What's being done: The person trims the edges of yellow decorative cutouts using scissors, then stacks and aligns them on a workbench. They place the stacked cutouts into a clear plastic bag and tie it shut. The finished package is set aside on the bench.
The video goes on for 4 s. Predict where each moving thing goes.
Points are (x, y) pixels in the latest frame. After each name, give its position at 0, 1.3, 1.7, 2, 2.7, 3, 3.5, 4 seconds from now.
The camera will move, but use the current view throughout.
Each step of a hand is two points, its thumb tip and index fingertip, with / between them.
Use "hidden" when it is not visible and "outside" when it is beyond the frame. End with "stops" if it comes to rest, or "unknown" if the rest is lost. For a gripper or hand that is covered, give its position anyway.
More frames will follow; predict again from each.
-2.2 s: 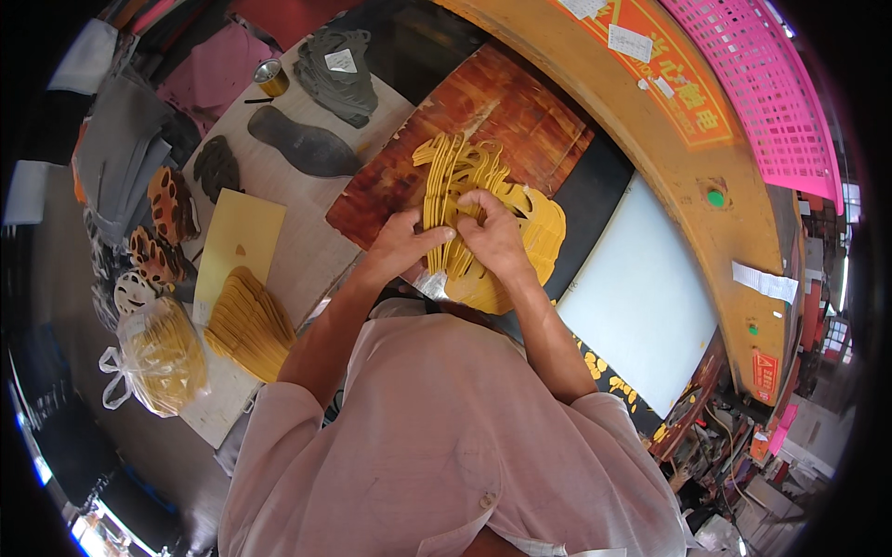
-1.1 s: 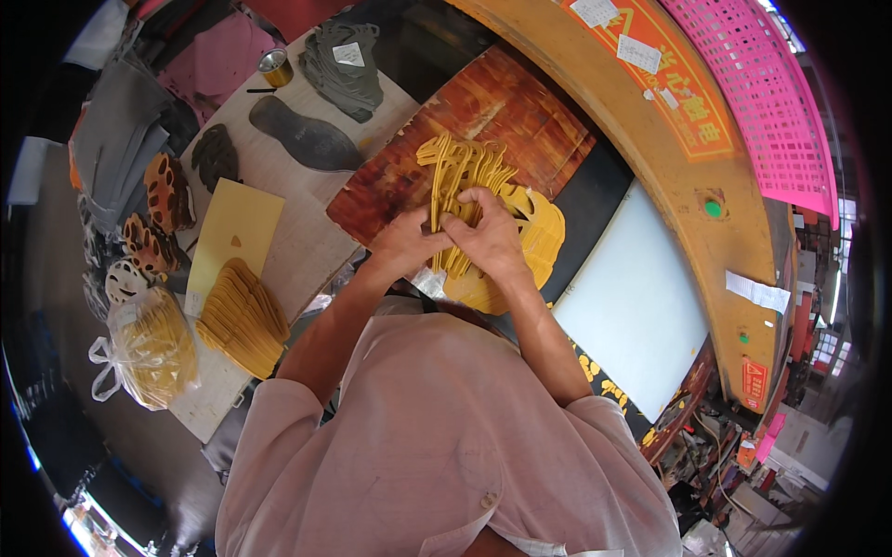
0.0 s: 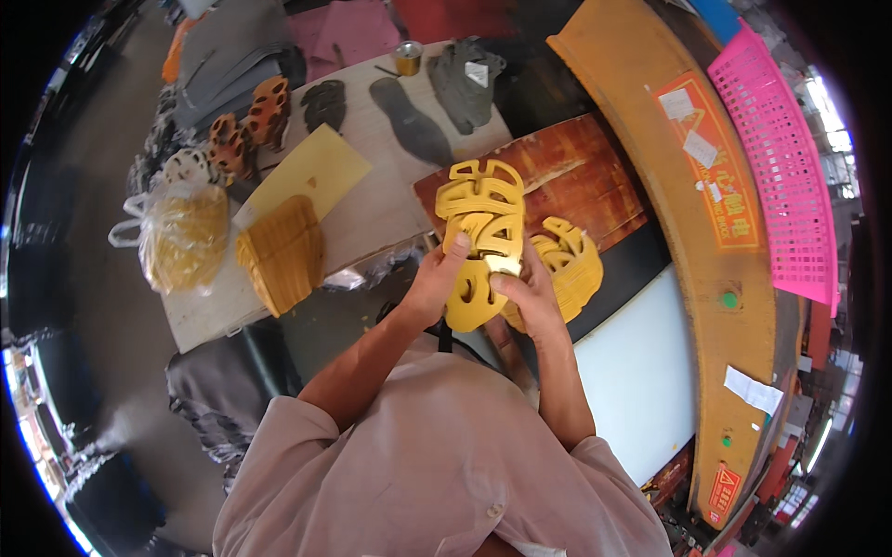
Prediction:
stack of yellow cutouts: (482, 234) (447, 253) (538, 252) (535, 260) (537, 260) (544, 225) (552, 242) (542, 252)
stack of yellow cutouts: (567, 267) (567, 267) (567, 267) (559, 287) (566, 273) hidden hidden hidden
left hand: (461, 234)/(479, 242) (431, 262)/(446, 245) (517, 253)/(512, 220) (514, 294)/(500, 233) (513, 260)/(497, 228) (538, 258)/(516, 217) (549, 273)/(526, 228) (463, 274)/(457, 250)
right hand: (494, 276)/(510, 233) (433, 280)/(477, 239) (533, 278)/(553, 272) (572, 306)/(559, 305) (574, 287)/(564, 280) (543, 274)/(561, 266) (568, 275)/(568, 268) (589, 291)/(606, 283)

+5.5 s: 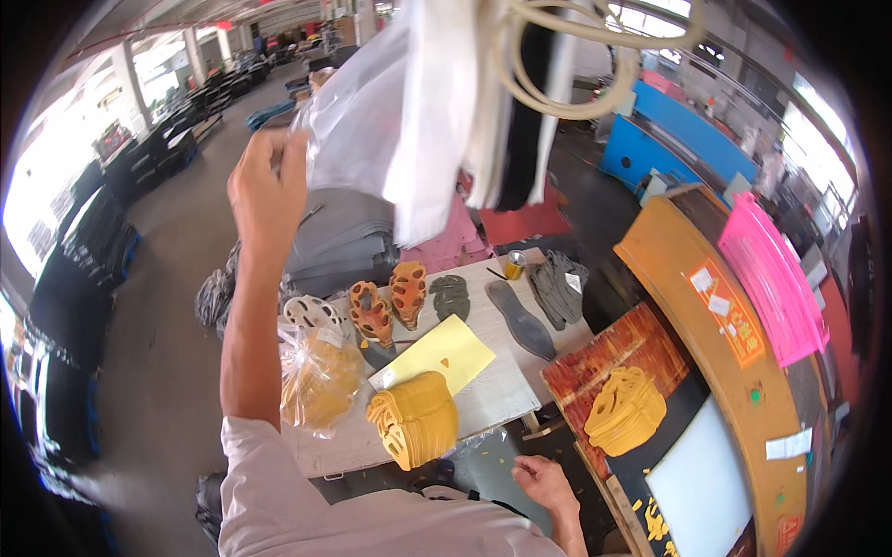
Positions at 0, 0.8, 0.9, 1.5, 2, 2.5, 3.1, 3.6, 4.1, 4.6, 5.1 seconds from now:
clear plastic bag: (355, 125) (606, 503) (618, 498) (604, 527) (531, 493) (483, 448) (502, 387) (508, 408) (482, 416) (491, 390) (497, 395)
left hand: (329, 152)/(327, 157) (602, 544)/(606, 529) (611, 471)/(610, 467) (601, 522)/(594, 526) (516, 489)/(516, 496) (393, 462)/(377, 454) (452, 433)/(447, 420) (445, 442)/(456, 433) (423, 434)/(431, 453) (475, 414)/(466, 390) (481, 429)/(468, 394)
right hand: (516, 468)/(517, 459) (624, 493)/(613, 481) (628, 505)/(618, 497) (602, 543)/(610, 531) (567, 492)/(561, 492) (557, 382)/(547, 388) (565, 327)/(554, 308) (545, 367)/(531, 354) (514, 359)/(507, 361) (506, 338)/(498, 331) (516, 364)/(508, 361)

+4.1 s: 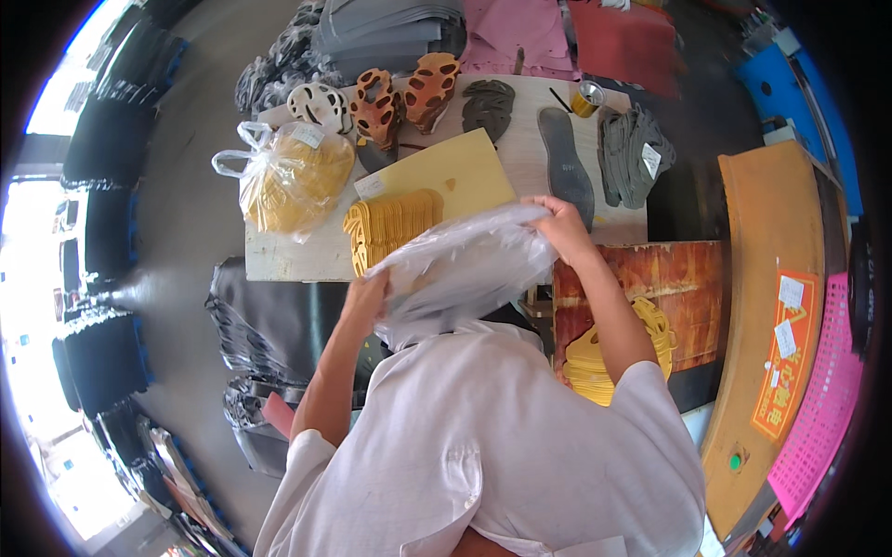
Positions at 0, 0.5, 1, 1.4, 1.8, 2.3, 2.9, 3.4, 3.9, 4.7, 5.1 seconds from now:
stack of yellow cutouts: (613, 355) (613, 355) (613, 355) (613, 355) (613, 355) (627, 357) (638, 337) (641, 351) (521, 347) (514, 242) (509, 231)
clear plastic bag: (460, 270) (492, 239) (502, 245) (507, 248) (500, 226) (500, 226) (500, 226) (500, 226) (500, 226) (500, 226) (504, 236)
left hand: (387, 267)/(391, 290) (465, 259)/(465, 226) (468, 277)/(469, 230) (476, 236)/(474, 226) (508, 257)/(514, 244) (596, 376)/(616, 323) (599, 373)/(620, 316) (631, 363)/(619, 318) (476, 366)/(498, 309) (476, 248)/(482, 219) (487, 231)/(485, 215)
right hand: (529, 217)/(521, 215) (534, 183)/(531, 170) (541, 218)/(534, 210) (550, 231)/(549, 231) (522, 288)/(518, 278) (625, 402)/(613, 394) (613, 378)/(601, 362) (614, 374)/(583, 345) (604, 328)/(579, 306) (553, 218)/(547, 227) (564, 208)/(569, 200)

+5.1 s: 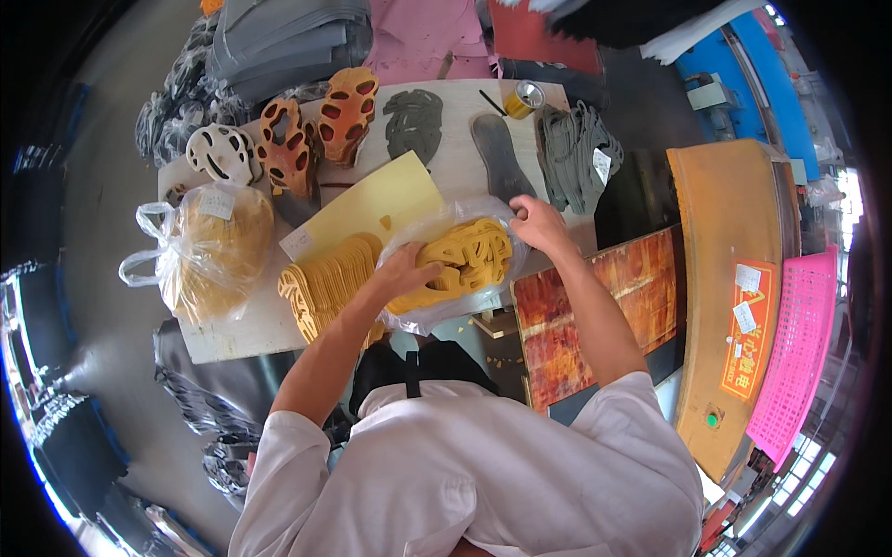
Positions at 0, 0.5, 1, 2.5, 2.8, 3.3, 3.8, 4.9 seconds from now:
stack of yellow cutouts: (329, 284) (329, 284) (340, 292) (307, 319) (301, 315) (294, 375) (465, 298) (463, 266)
left hand: (435, 267)/(427, 246) (410, 286)/(403, 262) (341, 336)/(305, 319) (306, 334)/(273, 306) (295, 331)/(279, 307) (260, 383)/(299, 349) (451, 284)/(462, 254) (469, 269)/(442, 239)
right hand: (510, 224)/(512, 212) (522, 217)/(526, 198) (385, 355)/(389, 352) (340, 317)/(323, 316) (335, 318)/(319, 319) (378, 333)/(331, 339) (546, 260)/(514, 259) (520, 214)/(518, 195)

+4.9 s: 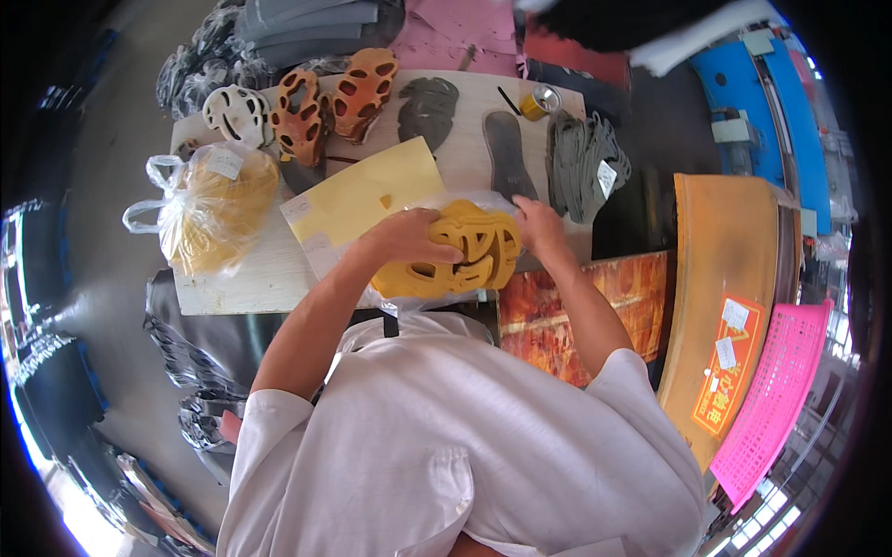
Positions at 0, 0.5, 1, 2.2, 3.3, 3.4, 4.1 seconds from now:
stack of yellow cutouts: (453, 255) (458, 253) (459, 259) (461, 256) (461, 256) (461, 256) (358, 350)
clear plastic bag: (453, 251) (474, 243) (479, 247) (452, 255) (497, 274) (500, 273) (155, 478)
left hand: (457, 258)/(437, 226) (461, 257)/(445, 233) (462, 260)/(452, 233) (370, 260)/(366, 261) (366, 317)/(331, 269) (382, 315)/(343, 259) (160, 490)/(132, 469)
right hand: (518, 213)/(519, 194) (538, 184)/(530, 189) (543, 252)/(539, 238) (538, 217)/(543, 212) (654, 232)/(651, 194) (657, 232)/(652, 191) (716, 513)/(720, 487)

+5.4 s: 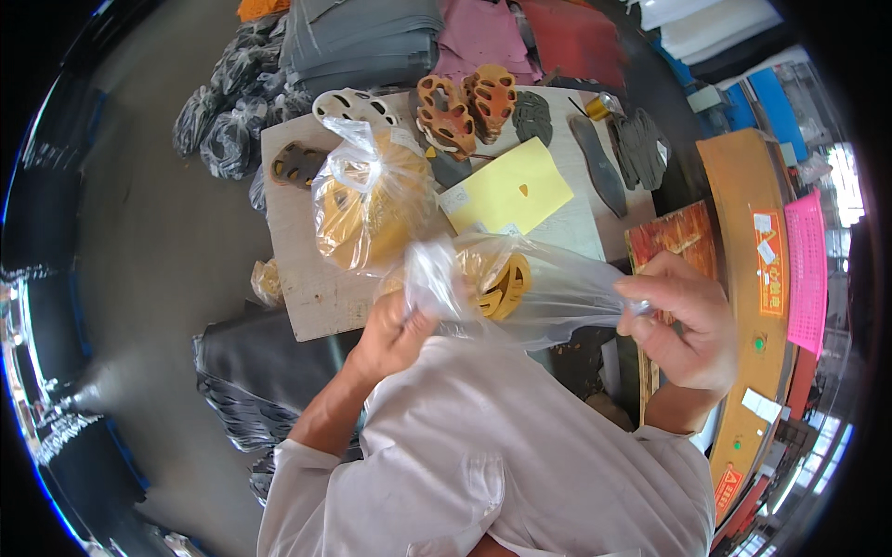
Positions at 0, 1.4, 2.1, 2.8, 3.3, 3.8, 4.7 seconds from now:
stack of yellow cutouts: (488, 284) (466, 283) stops
clear plastic bag: (509, 288) (472, 283) (456, 279) (454, 279) (453, 279) (442, 282) (468, 274)
left hand: (434, 312)/(450, 294) (448, 283)/(468, 230) (421, 349)/(426, 334) (385, 275)/(391, 283) (377, 286)/(383, 267) (416, 294)/(414, 287) (451, 251)/(445, 236)
right hand: (637, 328)/(621, 286) (442, 228)/(421, 222) (506, 217)/(506, 215) (492, 246)/(485, 223) (491, 252)/(470, 223) (452, 296)/(439, 273) (499, 226)/(480, 206)

